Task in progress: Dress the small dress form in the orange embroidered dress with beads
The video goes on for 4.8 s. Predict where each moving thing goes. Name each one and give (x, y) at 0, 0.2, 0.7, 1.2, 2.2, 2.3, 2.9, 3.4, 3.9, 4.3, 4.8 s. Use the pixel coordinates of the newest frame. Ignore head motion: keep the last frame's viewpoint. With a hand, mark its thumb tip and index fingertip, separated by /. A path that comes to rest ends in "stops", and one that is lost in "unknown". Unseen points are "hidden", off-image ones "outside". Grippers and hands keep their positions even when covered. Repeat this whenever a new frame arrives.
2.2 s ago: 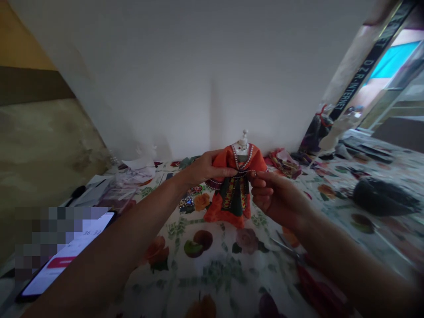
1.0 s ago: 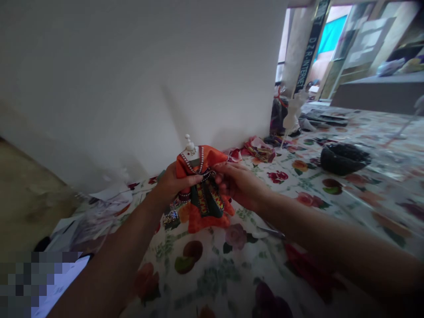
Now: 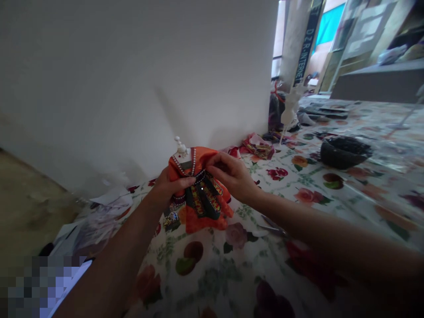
thin strand of silver beads: (200, 175) (200, 174) (201, 178) (196, 184) (196, 185) (196, 184) (200, 180) (198, 177) (197, 178) stops
left hand: (197, 179)/(198, 168) (198, 180)/(197, 169) (194, 186)/(198, 174) (188, 191)/(194, 177) (188, 190)/(195, 174) (190, 190)/(196, 174) (193, 187)/(199, 170) (194, 183)/(196, 171) (193, 183)/(193, 172) (191, 183)/(192, 169) (190, 182)/(192, 168)
right hand: (208, 168)/(210, 171) (207, 166)/(210, 171) (210, 176)/(212, 179) (209, 185)/(210, 184) (212, 190)/(204, 191) (215, 188)/(206, 188) (215, 182)/(210, 183) (212, 174)/(206, 175) (208, 172)/(204, 170) stops

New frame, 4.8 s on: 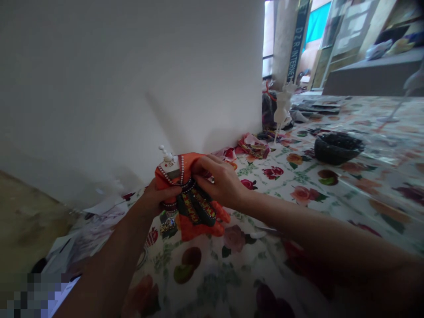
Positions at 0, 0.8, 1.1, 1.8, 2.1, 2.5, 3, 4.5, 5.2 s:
small dress form in orange embroidered dress: (189, 193) (189, 194) (188, 194) (192, 195) (192, 195) (191, 199) (196, 198) (192, 199) (195, 198)
thin strand of silver beads: (187, 185) (189, 184) (190, 184) (189, 188) (190, 187) (185, 191) (189, 193) (184, 192) (187, 191)
left hand: (183, 189)/(185, 173) (185, 189)/(187, 174) (186, 190)/(188, 175) (181, 194)/(184, 179) (182, 196)/(186, 180) (176, 202)/(183, 181) (179, 200)/(185, 177) (173, 196)/(181, 180) (185, 201)/(187, 181)
right hand: (198, 176)/(196, 177) (197, 182)/(190, 180) (200, 183)/(192, 174) (215, 177)/(216, 166) (213, 178)/(212, 167) (214, 175)/(213, 165) (224, 173)/(222, 157) (191, 185)/(183, 169) (190, 191)/(186, 176)

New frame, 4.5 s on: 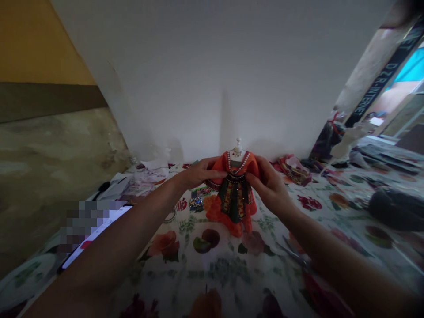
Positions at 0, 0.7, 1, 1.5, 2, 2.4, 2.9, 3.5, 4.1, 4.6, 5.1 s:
left hand: (229, 176)/(235, 167) (237, 185)/(238, 170) (236, 185)/(238, 172) (236, 179)/(240, 170) (231, 177)/(236, 168) (234, 179)/(239, 169) (231, 179)/(236, 169) (231, 178)/(235, 170) (202, 177)/(203, 180) (212, 196)/(209, 190) (201, 175)/(208, 175)
right hand: (246, 174)/(243, 159) (243, 179)/(241, 165) (241, 179)/(242, 167) (244, 178)/(241, 168) (246, 175)/(242, 165) (238, 176)/(242, 161) (246, 177)/(242, 165) (249, 172)/(244, 167) (271, 181)/(265, 171) (285, 206)/(276, 197) (288, 207)/(278, 198)

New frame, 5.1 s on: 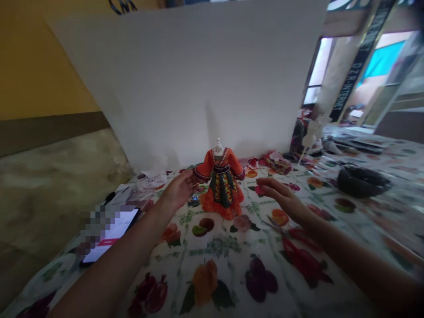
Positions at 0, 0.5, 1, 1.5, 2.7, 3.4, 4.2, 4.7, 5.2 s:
small dress form in orange embroidered dress: (222, 178) (220, 174) (220, 174) (221, 175) (223, 204) (221, 206) (225, 186) (233, 175) (226, 174)
thin strand of silver beads: (221, 170) (221, 170) (221, 170) (221, 170) (217, 190) (213, 192) (224, 175) (233, 166) (228, 163)
left hand: (193, 172)/(198, 172) (196, 195)/(195, 192) (223, 227)/(224, 228) (234, 223)/(235, 209) (206, 188)/(204, 187) (204, 184)/(202, 185) (217, 149)/(215, 149) (227, 140)/(226, 138) (229, 133)/(228, 131)
right hand: (262, 187)/(257, 183) (281, 179)/(275, 177) (273, 205)/(268, 210) (241, 218)/(239, 218) (252, 215)/(252, 215) (246, 218)/(241, 208) (249, 228)/(243, 206) (246, 210)/(243, 195) (256, 201)/(250, 197)

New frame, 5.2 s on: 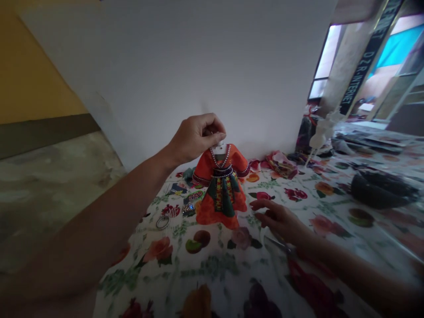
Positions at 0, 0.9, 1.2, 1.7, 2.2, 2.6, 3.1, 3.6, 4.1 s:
small dress form in orange embroidered dress: (223, 183) (213, 188) stops
thin strand of silver beads: (223, 174) (213, 183) stops
left hand: (224, 138)/(222, 136) (206, 154)/(206, 149) (212, 166)/(212, 152) (217, 168)/(218, 151) (218, 164)/(218, 151) (214, 158)/(214, 151) (203, 164)/(206, 161) (209, 162)/(211, 159) (211, 161)/(212, 160)
right hand: (256, 214)/(250, 208) (220, 165)/(216, 154) (219, 161)/(214, 155) (221, 159)/(212, 158) (224, 159)/(215, 156) (223, 159)/(215, 154) (227, 158)/(220, 158) (221, 160)/(216, 154) (217, 168)/(214, 153)

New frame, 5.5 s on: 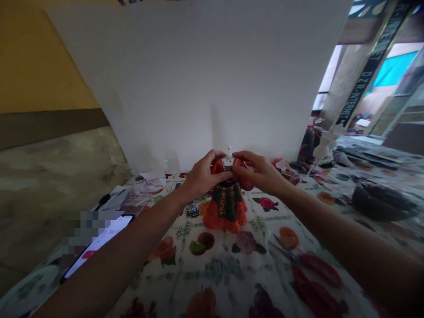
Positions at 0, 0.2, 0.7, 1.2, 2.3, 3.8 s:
left hand: (235, 174)/(228, 157) (233, 174)/(225, 157) (224, 167)/(223, 160) (223, 166)/(223, 158) (221, 167)/(225, 157) (208, 211)/(209, 210)
right hand: (234, 167)/(229, 158) (234, 166)/(231, 152) (236, 162)/(231, 161) (235, 161)/(230, 155) (240, 163)/(233, 159) (258, 176)/(257, 172)

